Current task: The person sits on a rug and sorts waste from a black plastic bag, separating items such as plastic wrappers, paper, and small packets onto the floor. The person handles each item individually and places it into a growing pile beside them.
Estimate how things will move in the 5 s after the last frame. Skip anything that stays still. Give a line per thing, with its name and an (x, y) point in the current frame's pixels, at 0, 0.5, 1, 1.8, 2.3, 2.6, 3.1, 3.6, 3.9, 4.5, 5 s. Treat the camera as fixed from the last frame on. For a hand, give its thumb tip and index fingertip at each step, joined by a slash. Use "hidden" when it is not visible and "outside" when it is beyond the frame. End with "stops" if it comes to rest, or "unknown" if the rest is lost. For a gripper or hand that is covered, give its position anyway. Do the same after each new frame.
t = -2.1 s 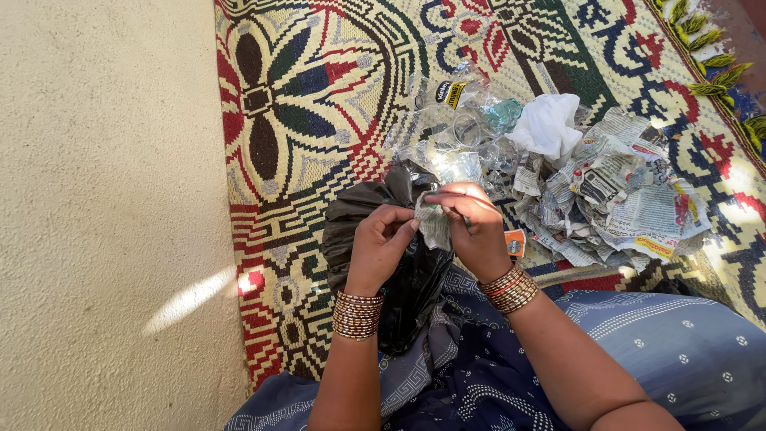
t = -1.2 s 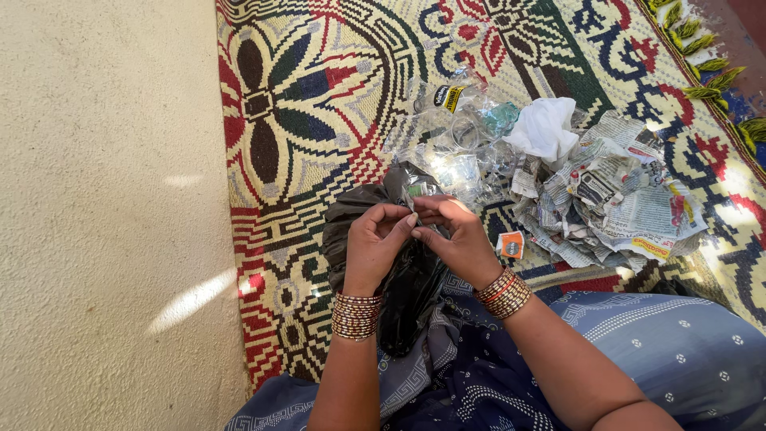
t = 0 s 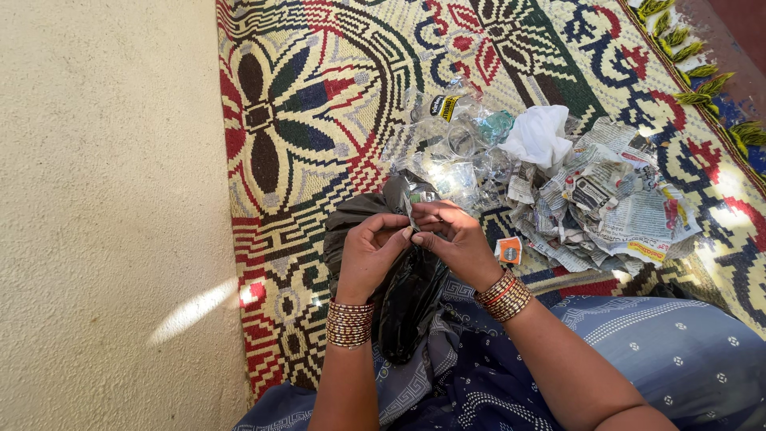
black plastic bag: (395, 278) (395, 278) (395, 278) (405, 269) (412, 267) (405, 270) (392, 279) (387, 286) (385, 292) (396, 286) (397, 279)
pale blue newspaper scrap: (410, 217) (411, 218) (411, 220) (443, 196) (605, 193) (592, 208) (625, 217) stops
newspaper scrap with red and yellow headline: hidden hidden hidden hidden hidden hidden (395, 253) (397, 234) (416, 235) (411, 231) (422, 218)
left hand: (407, 232)/(408, 222) (408, 231)/(409, 223) (407, 231)/(408, 224) (403, 228)/(402, 227) (402, 222)/(402, 224) (382, 215)/(382, 217) (358, 212)/(352, 229) (377, 217)/(371, 222) (430, 257)/(404, 217) (394, 224)/(400, 235) (386, 216)/(404, 213)
right hand: (416, 239)/(412, 207) (414, 242)/(413, 208) (412, 242)/(411, 209) (481, 186)/(486, 176) (600, 198)/(601, 197) (546, 222)/(607, 201) (397, 267)/(391, 247) (421, 235)/(412, 230) (420, 232)/(417, 211) (419, 225)/(419, 199) (448, 209)/(451, 187)

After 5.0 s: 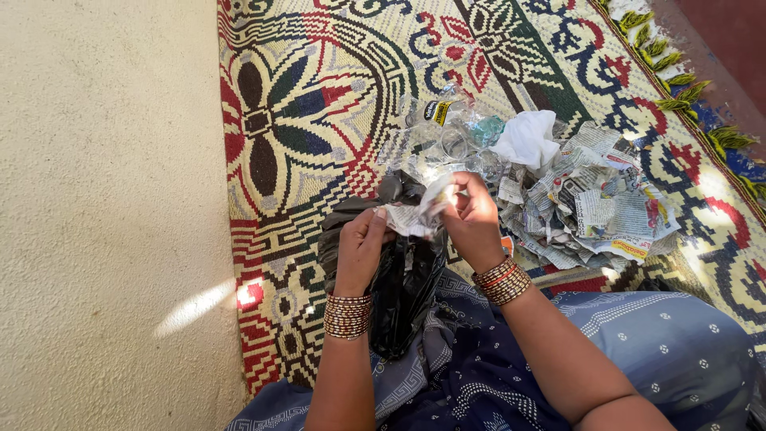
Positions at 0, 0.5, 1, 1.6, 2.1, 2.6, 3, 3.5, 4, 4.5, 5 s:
black plastic bag: (393, 271) (394, 272) (394, 272) (393, 272) (395, 274) (393, 274) (387, 281) (405, 263) (408, 265) (400, 271) (389, 268)
newspaper scrap with red and yellow headline: (416, 213) (412, 222) (430, 218) (434, 217) (430, 220) (438, 209) (433, 259) (573, 144) (638, 175) (620, 191) (612, 210)
left hand: (382, 211)/(399, 209) (362, 205)/(378, 196) (375, 209)/(381, 211) (411, 219)/(410, 216) (407, 219)/(406, 225) (406, 216)/(405, 231) (423, 243)/(411, 248) (396, 211)/(389, 222) (402, 210)/(395, 220) (378, 224)/(379, 218) (347, 227)/(365, 218)
right hand: (441, 204)/(444, 183) (445, 193)/(456, 188) (465, 182)/(479, 176) (435, 207)/(427, 186) (438, 205)/(439, 186) (453, 190)/(449, 172) (430, 252)/(407, 199) (601, 153)/(602, 146) (625, 186)/(662, 178) (564, 189)/(600, 174) (428, 224)/(423, 218)

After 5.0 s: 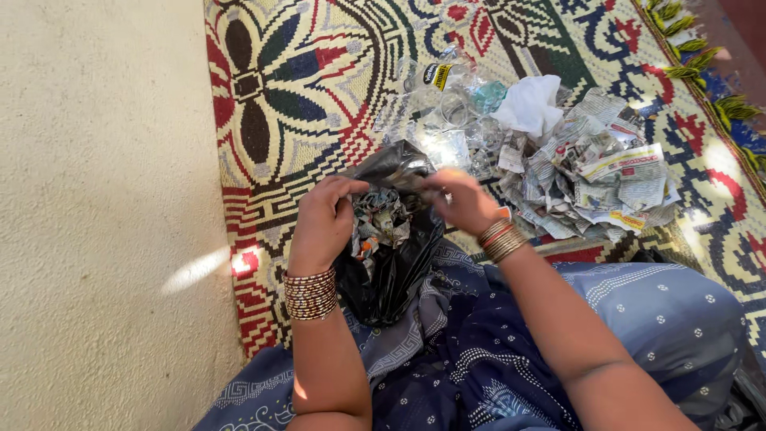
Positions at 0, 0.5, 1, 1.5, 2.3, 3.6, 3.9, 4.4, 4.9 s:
black plastic bag: (388, 237) (382, 236) (381, 235) (378, 244) (386, 242) (399, 229) (401, 228) (383, 229) (367, 240)
white printed newspaper scrap: hidden hidden (394, 230) (395, 196) (392, 189) (556, 124) (571, 140) (547, 152) (545, 162)
left hand: (346, 194)/(364, 184) (346, 191)/(354, 175) (338, 198)/(361, 186) (405, 204)/(386, 196) (361, 180)/(359, 188) (374, 170)/(371, 176) (375, 170)/(373, 179) (343, 167)/(342, 176) (320, 170)/(323, 182)
right hand: (428, 194)/(422, 188) (404, 251)/(394, 243) (405, 235)/(400, 234) (413, 196)/(414, 198) (432, 175)/(432, 173) (602, 115)/(618, 109) (610, 147)/(635, 132) (519, 189)/(554, 136) (512, 172)/(538, 134)

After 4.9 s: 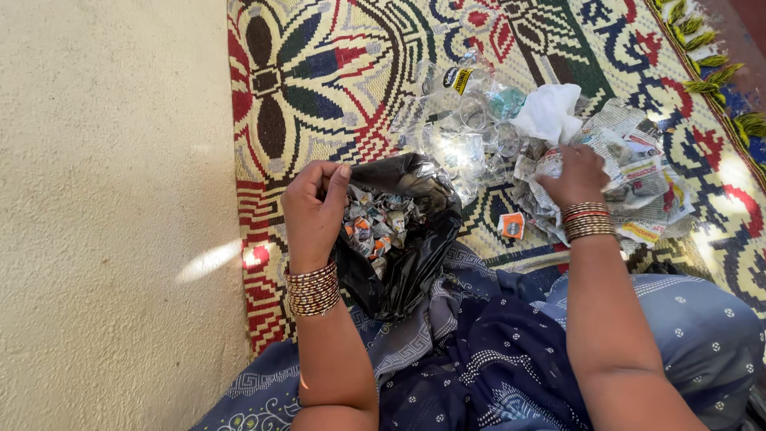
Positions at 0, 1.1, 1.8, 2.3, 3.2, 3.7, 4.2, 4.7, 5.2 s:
black plastic bag: (393, 237) (390, 247) (409, 250) (409, 250) (409, 250) (417, 236) (424, 228) (416, 226) (395, 234)
newspaper scrap with dark advertisement: hidden (407, 183) (431, 170) (435, 177) (454, 181) (627, 132) (615, 150) (604, 153) (598, 159)
left hand: (345, 166)/(346, 178) (412, 190)/(394, 160) (401, 192)/(407, 184) (408, 180)/(397, 190) (431, 195)/(414, 194) (401, 181)/(396, 188) (400, 176)/(394, 186) (391, 177)/(387, 187) (348, 173)/(342, 190)
right hand: (529, 177)/(557, 140) (426, 201)/(422, 195) (451, 182)/(449, 151) (464, 172)/(467, 167) (462, 181)/(463, 151) (612, 156)/(643, 128) (618, 162)/(624, 157) (555, 174)/(597, 145) (562, 162)/(589, 140)

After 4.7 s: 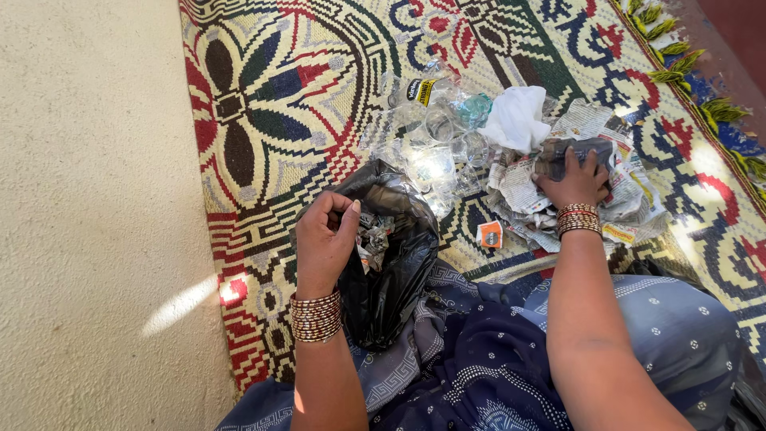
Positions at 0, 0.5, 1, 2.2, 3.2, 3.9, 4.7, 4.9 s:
black plastic bag: (381, 254) (360, 265) (355, 274) (372, 266) (372, 266) (372, 266) (376, 259) (371, 264)
small orange and white packet: hidden hidden hidden (388, 215) (379, 219) (393, 219) (457, 211) (471, 209)
left hand: (356, 204)/(353, 214) (310, 204)/(305, 221) (315, 209)/(311, 226) (387, 214)/(391, 208) (363, 202)/(382, 215) (376, 206)/(391, 214) (328, 200)/(342, 211) (333, 208)/(352, 221)
right hand: (528, 180)/(567, 148) (533, 168)/(558, 144) (370, 275)/(354, 268) (392, 225)/(399, 214) (392, 225)/(380, 211) (404, 200)/(401, 203) (459, 196)/(458, 181) (393, 246)/(389, 238)

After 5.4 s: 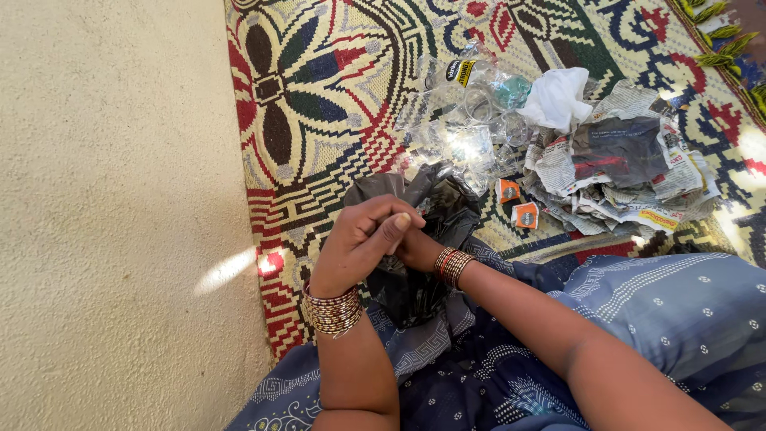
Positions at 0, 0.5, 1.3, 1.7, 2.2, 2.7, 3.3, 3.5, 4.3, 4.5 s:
small orange and white packet: hidden hidden (422, 197) (435, 203) (434, 201) (439, 204) (431, 190) (431, 194) (423, 194) (468, 178)
left hand: (403, 215)/(417, 225) (401, 211)/(414, 221) (421, 192)/(421, 181) (433, 206)/(434, 192) (433, 202)/(428, 191) (439, 201)/(436, 195) (424, 187)/(427, 185) (425, 192)/(428, 188) (410, 184)/(422, 184) (408, 185)/(402, 182)
right hand: (391, 247)/(382, 235) (390, 246)/(385, 240) (436, 210)/(427, 185) (440, 196)/(440, 196) (444, 191)/(447, 184) (446, 197)/(448, 192) (448, 193)/(450, 183) (443, 193)/(449, 186) (435, 200)/(433, 200) (479, 181)/(477, 175)

